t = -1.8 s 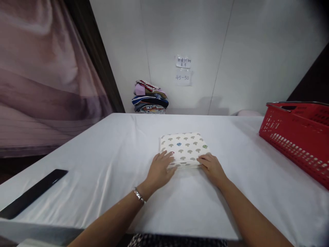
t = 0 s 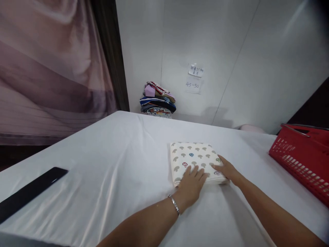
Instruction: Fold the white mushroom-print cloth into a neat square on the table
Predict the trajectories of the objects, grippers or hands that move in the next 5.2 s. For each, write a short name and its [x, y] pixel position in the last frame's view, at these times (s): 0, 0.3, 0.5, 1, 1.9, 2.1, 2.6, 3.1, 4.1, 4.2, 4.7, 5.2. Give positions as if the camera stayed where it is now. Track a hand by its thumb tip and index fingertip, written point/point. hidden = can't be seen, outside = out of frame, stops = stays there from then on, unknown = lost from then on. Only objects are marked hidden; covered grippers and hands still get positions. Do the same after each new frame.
white mushroom-print cloth: [196, 162] [204, 158] [203, 159] [207, 160] [205, 159] [205, 160] [205, 157] stops
left hand: [200, 183]/[208, 175] [208, 190]/[210, 179] [206, 188]/[210, 179] [183, 157]/[185, 152] [175, 147]/[180, 144] [175, 148]/[181, 145] [207, 165]/[206, 156] [211, 178]/[210, 166] [211, 178]/[211, 170] [214, 178]/[212, 170] [216, 170]/[213, 171] [217, 173]/[214, 174]

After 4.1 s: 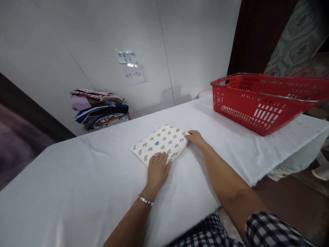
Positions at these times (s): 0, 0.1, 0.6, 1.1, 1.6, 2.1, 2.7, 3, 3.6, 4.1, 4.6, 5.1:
left hand: [170, 162]/[169, 155] [171, 161]/[170, 154] [171, 153]/[172, 154] stops
right hand: [186, 136]/[186, 135] [186, 135]/[186, 133] [186, 135]/[186, 136] [187, 139]/[184, 139] [183, 137]/[183, 138] [186, 138]/[183, 139] [184, 140]/[184, 141] [180, 142]/[182, 142] [182, 141]/[182, 142] [181, 141]/[182, 142] [184, 149]/[185, 151] [182, 149]/[184, 151]

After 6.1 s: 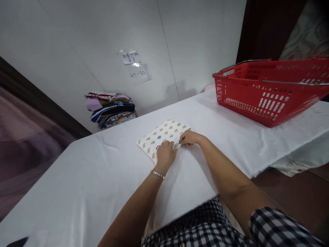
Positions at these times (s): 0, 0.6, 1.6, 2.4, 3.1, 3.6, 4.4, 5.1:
left hand: [175, 150]/[174, 146] [174, 148]/[173, 145] [171, 147]/[173, 147] [172, 143]/[171, 143] stops
right hand: [182, 144]/[181, 145] [181, 143]/[180, 144] [182, 144]/[178, 144] [181, 143]/[177, 144] [172, 151]/[171, 149] [168, 152]/[166, 146] unknown

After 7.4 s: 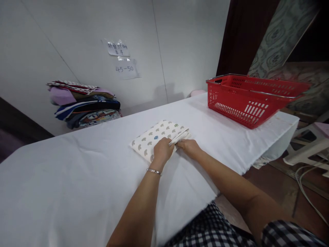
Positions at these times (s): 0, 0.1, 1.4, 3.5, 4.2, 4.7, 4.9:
left hand: [172, 144]/[172, 143] [173, 143]/[172, 143] [172, 145]/[172, 144] [173, 149]/[172, 145] [168, 153]/[170, 148] [166, 156]/[168, 142] [165, 157]/[168, 143]
right hand: [180, 146]/[174, 146] [179, 146]/[174, 145] [177, 145]/[177, 148] [167, 158]/[166, 160] [164, 172]/[162, 172] [162, 176]/[161, 174] [171, 175]/[167, 172]

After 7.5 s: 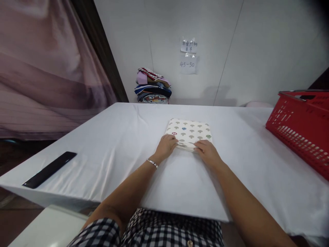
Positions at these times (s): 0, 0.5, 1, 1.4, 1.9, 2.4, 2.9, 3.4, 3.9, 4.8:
white mushroom-print cloth: [188, 134] [188, 135] [188, 134] [188, 134] [188, 134] [188, 134] [188, 135] [188, 136] [190, 138] [191, 140]
left hand: [177, 144]/[179, 144] [175, 145]/[178, 143] [176, 145]/[178, 145] [176, 146]/[178, 147] [175, 146]/[178, 145] [170, 145]/[171, 144] [187, 153]/[190, 143] [168, 138]/[168, 139] [171, 143]/[167, 137] [172, 145]/[172, 144]
right hand: [196, 148]/[192, 146] [197, 148]/[193, 145] [196, 149]/[192, 148] [196, 150]/[191, 148] [195, 150]/[191, 143] [195, 150]/[190, 148] [194, 153]/[187, 145] [204, 143]/[202, 147] [209, 142]/[211, 136] [198, 131]/[200, 126]

